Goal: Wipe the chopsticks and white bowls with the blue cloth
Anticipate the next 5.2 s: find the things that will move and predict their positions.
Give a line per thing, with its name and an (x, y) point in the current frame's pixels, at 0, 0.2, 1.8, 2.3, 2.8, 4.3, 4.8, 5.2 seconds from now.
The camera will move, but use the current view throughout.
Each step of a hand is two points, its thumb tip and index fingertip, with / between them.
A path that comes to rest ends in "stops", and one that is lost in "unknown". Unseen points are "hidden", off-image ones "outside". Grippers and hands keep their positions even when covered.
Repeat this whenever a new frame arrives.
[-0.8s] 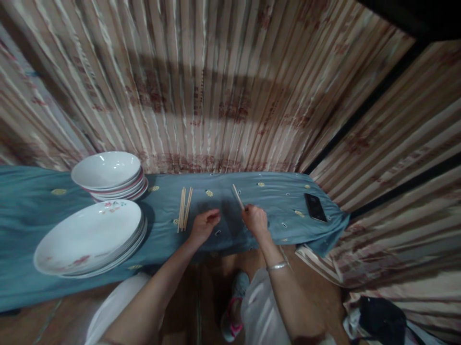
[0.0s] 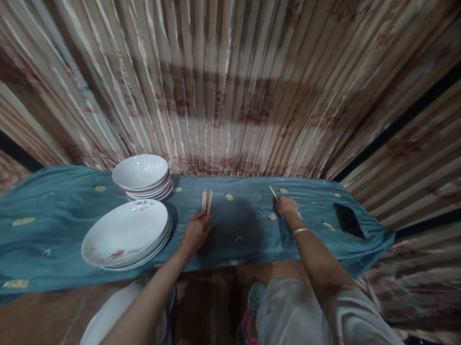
blue cloth: (297, 215) (301, 215) (235, 221) (251, 214) hidden (240, 215) (243, 215) (246, 211)
pair of wooden chopsticks: hidden hidden (225, 210) (223, 193) (236, 200) (240, 216) (241, 221) (241, 223)
left hand: (209, 225)/(214, 218) (207, 227)/(212, 220) (213, 225)/(217, 221) (212, 210)/(215, 209) (238, 219)/(237, 218) (238, 232)/(238, 238) (239, 236)/(239, 241) (239, 237)/(234, 241)
right hand: (279, 202)/(281, 203) (281, 202)/(284, 203) (240, 213)/(241, 213) (257, 207)/(257, 209) unknown

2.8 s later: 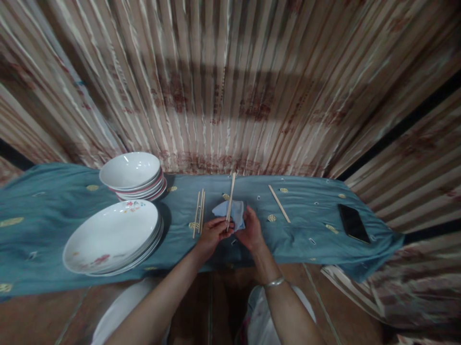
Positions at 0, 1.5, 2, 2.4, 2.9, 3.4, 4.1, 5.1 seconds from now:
blue cloth: hidden (235, 217) (239, 216) (242, 213) (250, 211) (235, 217) (242, 214) (238, 214)
pair of wooden chopsticks: (230, 201) (235, 218) (236, 224) (236, 225) (243, 225) (236, 217) stops
left hand: (232, 222)/(232, 220) (231, 236)/(232, 241) (233, 240)/(233, 245) (233, 241)/(228, 245) (235, 242)/(236, 249) (232, 235)/(231, 241) (235, 241)/(232, 245) (233, 238)/(235, 246)

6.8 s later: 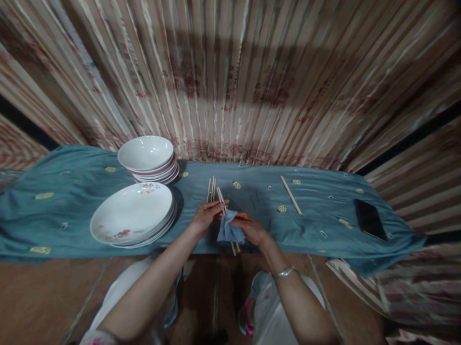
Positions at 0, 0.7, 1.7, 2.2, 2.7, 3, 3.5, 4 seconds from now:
blue cloth: (230, 228) (236, 243) (233, 240) (233, 235) (231, 241) (233, 231) (239, 241) (256, 235)
pair of wooden chopsticks: (228, 220) (224, 215) (222, 211) (225, 214) (222, 212) (231, 223) (218, 206) (227, 209)
left hand: (228, 205)/(229, 202) (226, 202)/(225, 201) (226, 199)/(225, 201) (229, 201)/(225, 205) (225, 199)/(221, 202) (234, 206)/(233, 206) (216, 190)/(215, 191) (224, 193)/(223, 194)
right hand: (227, 224)/(222, 219) (232, 237)/(228, 235) (229, 234)/(226, 231) (229, 229)/(226, 226) (228, 234)/(225, 232) (232, 223)/(229, 220) (233, 236)/(230, 234) (252, 219)/(247, 224)

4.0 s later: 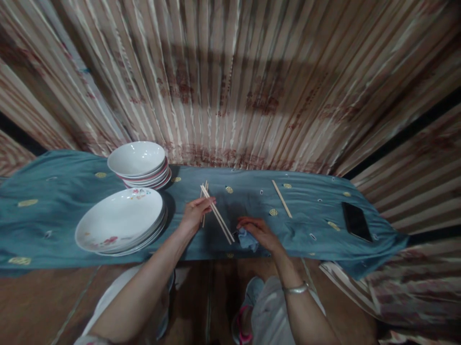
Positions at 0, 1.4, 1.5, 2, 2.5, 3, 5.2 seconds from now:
blue cloth: (247, 240) (254, 242) (257, 243) (272, 229) (277, 211) (279, 207) hidden
pair of wooden chopsticks: (218, 214) (244, 215) (247, 215) (264, 206) (272, 197) (277, 195) (278, 199)
left hand: (215, 198)/(214, 199) (247, 208)/(243, 206) (248, 211)/(244, 207) (248, 220)/(244, 214) (243, 225)/(240, 218) (237, 224)/(235, 216) (203, 213)/(205, 213)
right hand: (243, 224)/(238, 229) (245, 224)/(242, 225) (247, 222)/(245, 223) (265, 213)/(264, 214) (273, 200)/(274, 198) (277, 195)/(276, 196) unknown

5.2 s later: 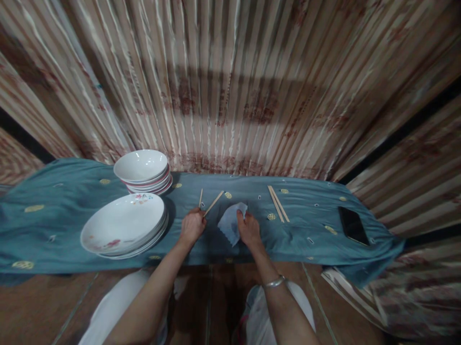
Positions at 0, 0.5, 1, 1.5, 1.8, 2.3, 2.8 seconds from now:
blue cloth: hidden (235, 214) (230, 207) (228, 210) (223, 210) (223, 213) (242, 206)
pair of wooden chopsticks: (211, 206) (226, 201) (229, 201) (230, 195) (231, 199) (230, 200) (240, 219)
left hand: (202, 218)/(205, 218) (223, 218)/(221, 215) (229, 218)/(229, 216) (226, 215)/(226, 215) (226, 216)/(225, 219) (227, 218)/(226, 221) (235, 229)/(234, 235)

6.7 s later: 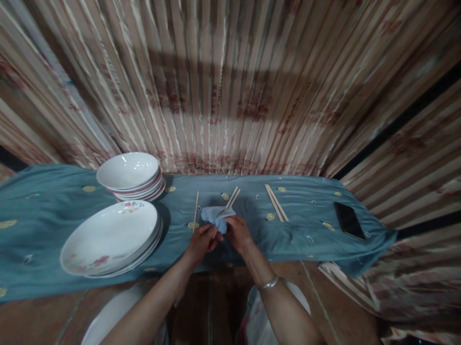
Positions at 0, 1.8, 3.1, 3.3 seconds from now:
blue cloth: (218, 217) (237, 217) (256, 207) (245, 208)
pair of wooden chopsticks: (225, 211) (233, 227) (244, 224) (244, 216)
left hand: (221, 225)/(220, 234) (221, 245)/(224, 254) (231, 237)/(231, 245) (231, 231)/(233, 240)
right hand: (222, 219)/(223, 223) (247, 216)/(252, 222) (261, 209)/(265, 215) (248, 210)/(253, 216)

